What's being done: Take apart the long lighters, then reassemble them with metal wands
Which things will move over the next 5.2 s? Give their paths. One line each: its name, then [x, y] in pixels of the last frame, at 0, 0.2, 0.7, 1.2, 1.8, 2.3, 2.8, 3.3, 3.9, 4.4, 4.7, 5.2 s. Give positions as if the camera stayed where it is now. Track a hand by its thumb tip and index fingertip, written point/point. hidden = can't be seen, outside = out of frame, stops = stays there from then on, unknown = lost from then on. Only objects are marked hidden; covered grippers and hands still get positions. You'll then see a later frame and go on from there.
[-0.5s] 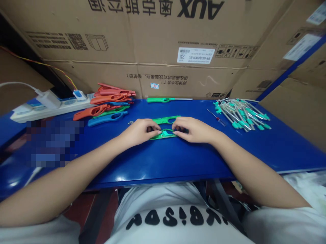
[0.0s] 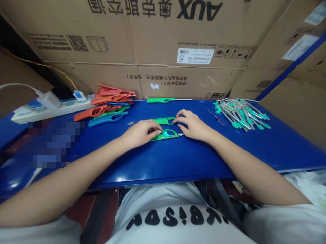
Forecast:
left hand: [161, 132]/[163, 132] [161, 133]/[164, 132] [156, 141]/[160, 134] [162, 140]/[164, 133] [167, 134]/[169, 119] [166, 133]/[168, 133] [166, 129]/[168, 132] [161, 126]/[166, 127] [165, 127]/[164, 126] [166, 129]/[166, 127] stops
right hand: [179, 125]/[173, 124] [178, 126]/[173, 124] [226, 108]/[226, 105] [230, 110]/[230, 107] [163, 132]/[165, 132] [170, 131]/[169, 128] [174, 132]/[173, 130] [170, 129]/[173, 130] [169, 128]/[171, 128] stops

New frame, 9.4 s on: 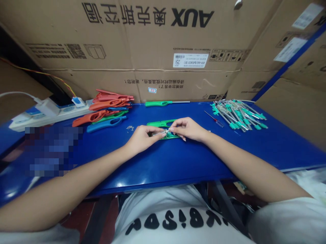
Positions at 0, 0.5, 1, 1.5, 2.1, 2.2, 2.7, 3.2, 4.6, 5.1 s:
left hand: [167, 135]/[166, 132] [164, 134]/[164, 131] [162, 140]/[163, 133] [161, 137]/[160, 136] [162, 137]/[161, 137] [163, 138]/[161, 137] [162, 138]/[161, 137] [161, 137]/[161, 138] [155, 131]/[155, 130] [154, 123]/[154, 122]
right hand: [168, 131]/[172, 132] [167, 128]/[172, 131] [171, 124]/[171, 127] [170, 128]/[169, 127] [168, 133]/[167, 129] [168, 134]/[167, 129] [170, 129]/[169, 127] [181, 133]/[178, 135] [180, 122]/[182, 124] [179, 121]/[176, 110]

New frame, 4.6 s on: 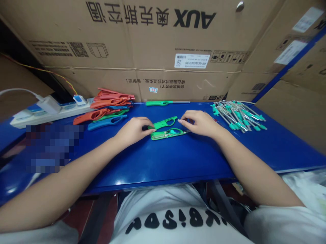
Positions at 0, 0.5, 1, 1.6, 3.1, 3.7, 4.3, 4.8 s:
green lighter body with metal wand: [170, 134] [170, 134] [170, 134] [168, 135] [168, 135] [168, 130] [168, 127] [166, 125]
green lighter casing half: [164, 123] [164, 118] [167, 127] [166, 132] [166, 133] [166, 128] [167, 125] [164, 123]
left hand: [155, 130]/[155, 130] [155, 123]/[155, 121] [158, 127]/[160, 126] [164, 138]/[164, 130] [163, 139]/[164, 134] [161, 133]/[161, 132] [159, 131]/[157, 130] [159, 129]/[156, 129]
right hand: [180, 121]/[182, 124] [180, 121]/[176, 110] [174, 132]/[170, 124] [172, 137]/[169, 130] [172, 138]/[170, 130] [174, 131]/[174, 131] [179, 126]/[179, 125] [181, 123]/[179, 114]

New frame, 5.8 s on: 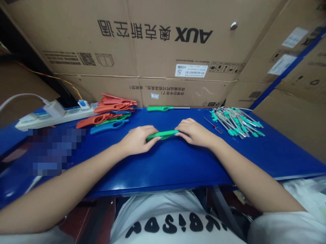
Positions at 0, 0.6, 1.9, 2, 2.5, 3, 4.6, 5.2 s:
green lighter body with metal wand: [165, 135] [166, 137] [167, 137] [167, 137] [169, 139] [175, 138] [174, 149] [180, 146]
green lighter casing half: [164, 134] [164, 136] [165, 135] [165, 135] [167, 138] [173, 138] [172, 149] [178, 145]
red-handled screwdriver: [214, 126] [214, 126] [214, 126] [214, 126] [214, 126] [211, 123] [143, 127] [176, 124]
left hand: [160, 138]/[159, 137] [161, 140]/[161, 140] [161, 140]/[163, 138] [161, 140]/[163, 138] [160, 140]/[163, 135] [162, 144]/[164, 137] [167, 157]/[172, 154] [169, 150]/[172, 141]
right hand: [176, 135]/[175, 134] [177, 134]/[176, 136] [176, 137]/[179, 138] [176, 137]/[179, 138] [178, 139]/[181, 139] [205, 126]/[209, 121] [147, 124]/[146, 125] [179, 109]/[180, 118]

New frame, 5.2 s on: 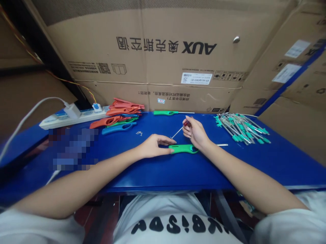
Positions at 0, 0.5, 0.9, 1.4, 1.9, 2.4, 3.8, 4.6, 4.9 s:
green lighter body with metal wand: [185, 149] [185, 149] [185, 149] [185, 149] [185, 149] [185, 149] [180, 149] stops
red-handled screwdriver: [182, 127] [181, 128] [181, 128] [182, 127] [183, 127] [184, 127] [180, 132] stops
left hand: [174, 152]/[177, 144] [170, 143]/[172, 139] [171, 143]/[170, 143] [172, 142]/[171, 143] [171, 141]/[171, 143] [172, 142]/[171, 144] [173, 156]/[178, 145] [174, 156]/[177, 150] [174, 156]/[177, 150]
right hand: [185, 114]/[185, 123] [183, 117]/[182, 125] [184, 116]/[183, 124] [185, 116]/[183, 124] [186, 115]/[185, 123] [185, 116]/[184, 123] [176, 132]/[174, 119] [172, 138]/[169, 126] [174, 135]/[168, 122]

